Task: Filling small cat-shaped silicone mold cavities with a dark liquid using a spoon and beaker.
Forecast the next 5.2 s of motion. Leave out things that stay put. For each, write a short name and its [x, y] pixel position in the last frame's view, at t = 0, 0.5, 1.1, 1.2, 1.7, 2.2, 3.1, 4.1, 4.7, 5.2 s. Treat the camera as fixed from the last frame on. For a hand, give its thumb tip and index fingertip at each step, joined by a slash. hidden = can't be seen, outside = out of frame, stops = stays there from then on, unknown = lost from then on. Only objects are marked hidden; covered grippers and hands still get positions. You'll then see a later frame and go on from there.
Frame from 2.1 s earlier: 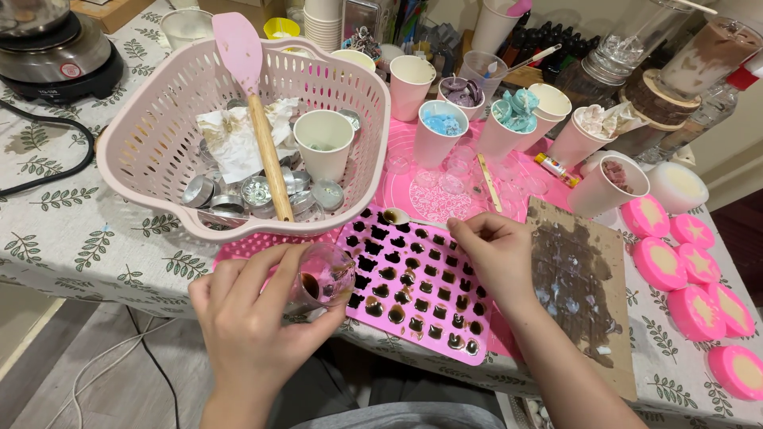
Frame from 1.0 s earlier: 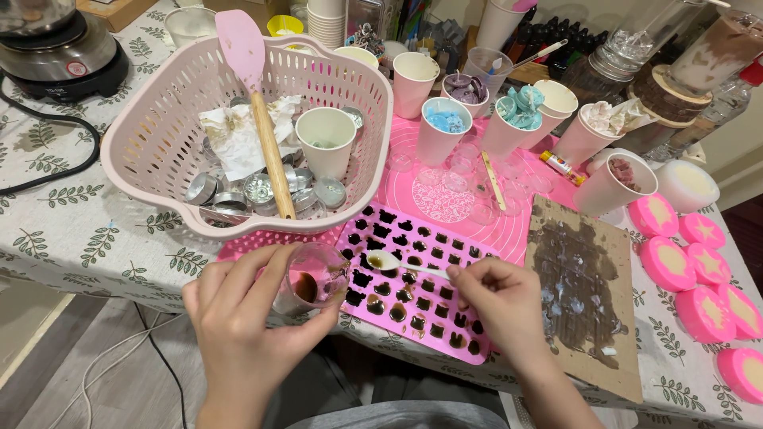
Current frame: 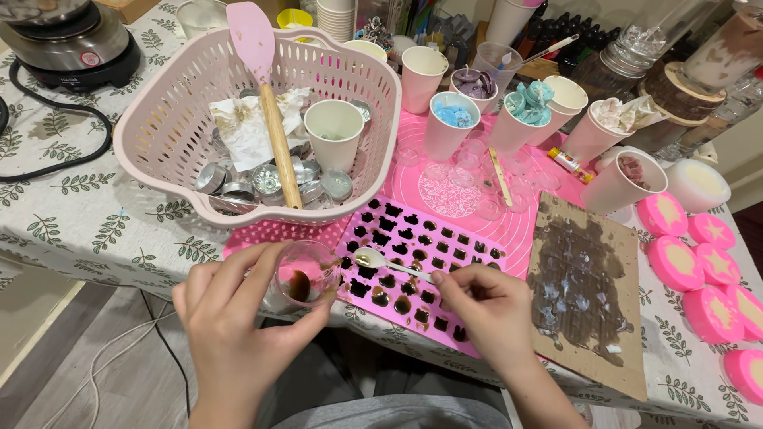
small glass beaker: [304, 275] [301, 278] [335, 279] [347, 278] [385, 291] [378, 296] [335, 273] [321, 270] stops
small white plastic spoon: [395, 266] [372, 267] [451, 247] [458, 262] [404, 288] [387, 303] [416, 249] [402, 212] [410, 204] [405, 202]
left hand: [323, 295]/[281, 246] [321, 297]/[278, 248] [347, 296]/[317, 248] [358, 298]/[331, 248] [391, 304]/[378, 254] [378, 306]/[370, 265] [351, 287]/[319, 242] [342, 284]/[299, 240] stops
right hand: [440, 279]/[442, 290] [411, 290]/[416, 290] [516, 269]/[511, 275] [529, 278]/[527, 288] [428, 294]/[446, 306] [413, 293]/[426, 314] [477, 245]/[487, 269] [438, 208]/[446, 228] [447, 200]/[454, 220] [439, 206]/[446, 223]

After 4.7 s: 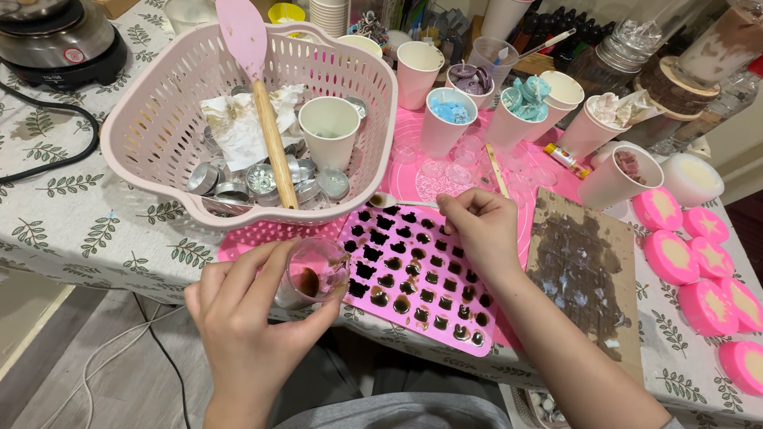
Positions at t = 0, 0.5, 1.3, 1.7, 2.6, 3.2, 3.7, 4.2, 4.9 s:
small glass beaker: [314, 274] [313, 273] [311, 274] [311, 274] [337, 287] [365, 290] [346, 281] [314, 274] [286, 277]
small white plastic spoon: [404, 203] [399, 201] [388, 231] [381, 237] [426, 282] [371, 286] [373, 285] [399, 263] [375, 262]
left hand: [335, 286]/[294, 242] [334, 285]/[292, 243] [333, 288]/[289, 243] [334, 287]/[289, 244] [343, 303]/[320, 254] [363, 302]/[353, 259] [358, 296]/[329, 248] [329, 291]/[292, 244] [304, 296]/[257, 251]
right hand: [442, 198]/[448, 218] [434, 204]/[441, 222] [420, 237]/[429, 250] [405, 257]/[420, 262] [496, 281]/[512, 301] [394, 277]/[413, 294] [427, 271]/[437, 290] [454, 256]/[464, 273] [415, 260]/[422, 275]

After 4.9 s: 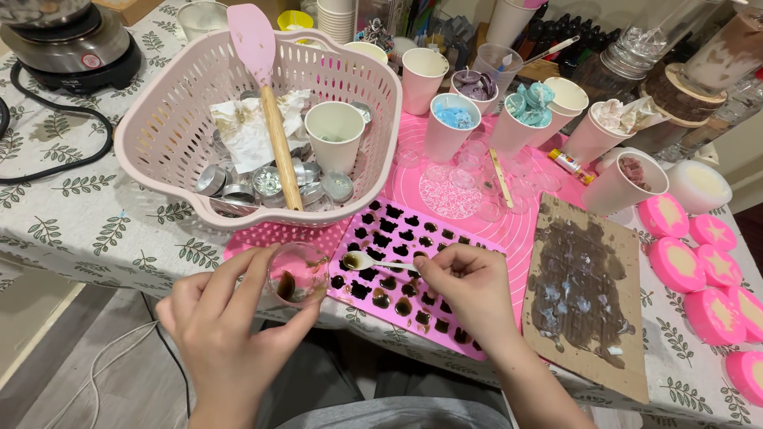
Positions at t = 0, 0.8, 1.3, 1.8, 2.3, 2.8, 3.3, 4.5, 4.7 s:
small glass beaker: [296, 275] [293, 276] [292, 275] [293, 277] [292, 277] [285, 277] [266, 274] [357, 295] [291, 281]
small white plastic spoon: [381, 263] [375, 277] [373, 278] [378, 269] [381, 251] [378, 256] [386, 251] [381, 299] [311, 284]
left hand: [312, 295]/[268, 249] [310, 293]/[267, 247] [309, 294]/[265, 248] [309, 295]/[265, 250] [310, 296]/[267, 251] [303, 294]/[259, 249] [287, 289]/[239, 247] [369, 313]/[341, 259] [316, 296]/[273, 250]
right hand: [421, 262]/[428, 277] [416, 277]/[425, 292] [411, 284]/[421, 297] [420, 273]/[429, 288] [412, 270]/[420, 276] [402, 282]/[418, 288] [414, 277]/[425, 284] [420, 301]/[436, 303] [479, 301]/[474, 300]

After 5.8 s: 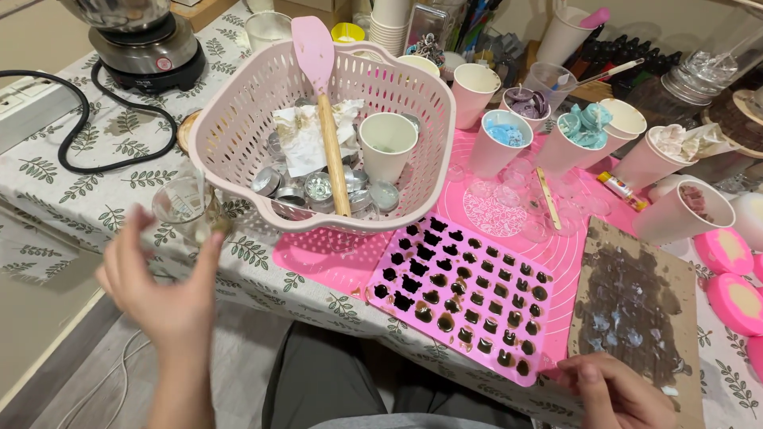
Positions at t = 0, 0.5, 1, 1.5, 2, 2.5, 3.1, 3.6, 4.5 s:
left hand: [219, 236]/[137, 208] [353, 334]/[349, 294] [355, 326]/[339, 286] [356, 334]/[347, 293] [358, 335]/[348, 297] [358, 337]/[340, 299] [364, 347]/[342, 312] [380, 350]/[357, 304] [375, 353]/[359, 320]
right hand: [587, 361]/[573, 361] [583, 361]/[567, 361] [586, 363]/[570, 364] [596, 372]/[579, 375] [597, 362]/[576, 364] [595, 359]/[576, 364] [506, 388]/[522, 366] [518, 382]/[534, 360] [515, 393]/[544, 351]

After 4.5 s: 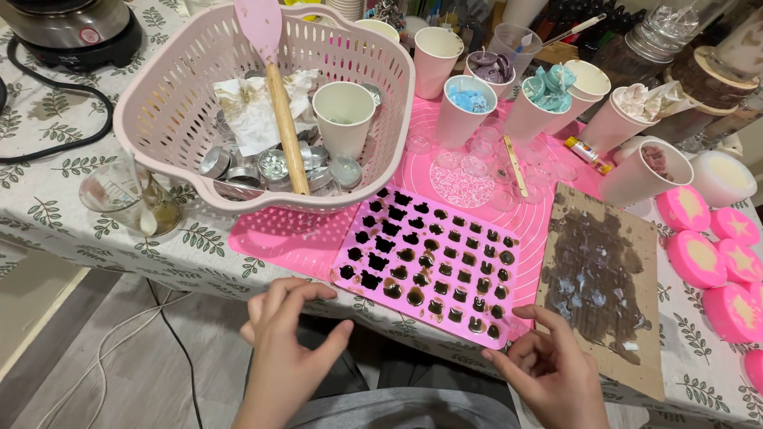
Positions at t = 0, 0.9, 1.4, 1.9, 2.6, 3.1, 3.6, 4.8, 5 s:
stained white paper tissue: [260, 111] [260, 111] [275, 96] [261, 97] [251, 78] [263, 92] [259, 72] [247, 95] [250, 113]
left hand: [348, 328]/[329, 297] [241, 216]/[229, 185] [250, 137]/[245, 114] [249, 121]/[235, 94] [240, 75]/[240, 77] [245, 63]/[241, 52] [235, 28]/[246, 58] [223, 89]/[204, 83] [219, 99]/[211, 88]
right hand: [491, 354]/[518, 311] [501, 346]/[527, 305] [400, 213]/[397, 167] [262, 117]/[267, 92] [255, 107]/[246, 75] [265, 73]/[253, 72] [261, 50]/[251, 37] [418, 113]/[409, 101] [460, 161]/[451, 147]

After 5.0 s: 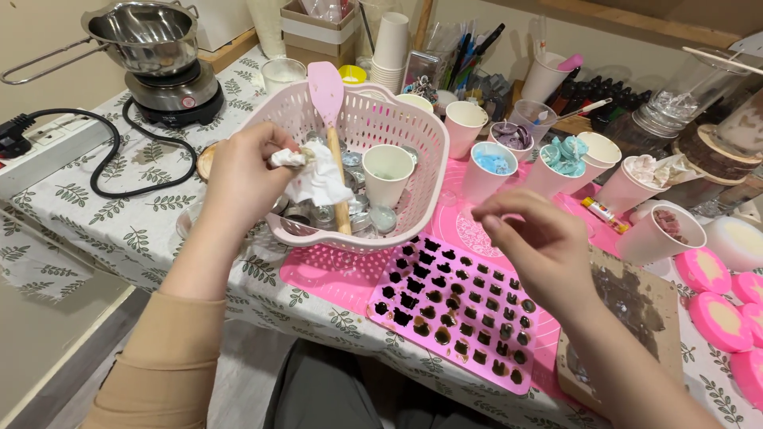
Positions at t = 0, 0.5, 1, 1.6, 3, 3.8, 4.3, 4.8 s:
stained white paper tissue: [312, 174] [279, 203] [332, 309] [355, 331] [326, 149] [348, 191] stops
left hand: [293, 163]/[288, 155] [261, 198]/[248, 192] [328, 334]/[325, 311] [352, 354]/[356, 329] [328, 171]/[320, 141] [237, 261]/[226, 230] [347, 292]/[343, 280] [356, 290]/[353, 277]
right hand: [491, 225]/[483, 213] [571, 322]/[563, 312] [612, 378]/[603, 361] [614, 382]/[602, 371] [630, 388]/[619, 376] [678, 399]/[686, 385] [658, 401]/[699, 394] [645, 405]/[695, 383]

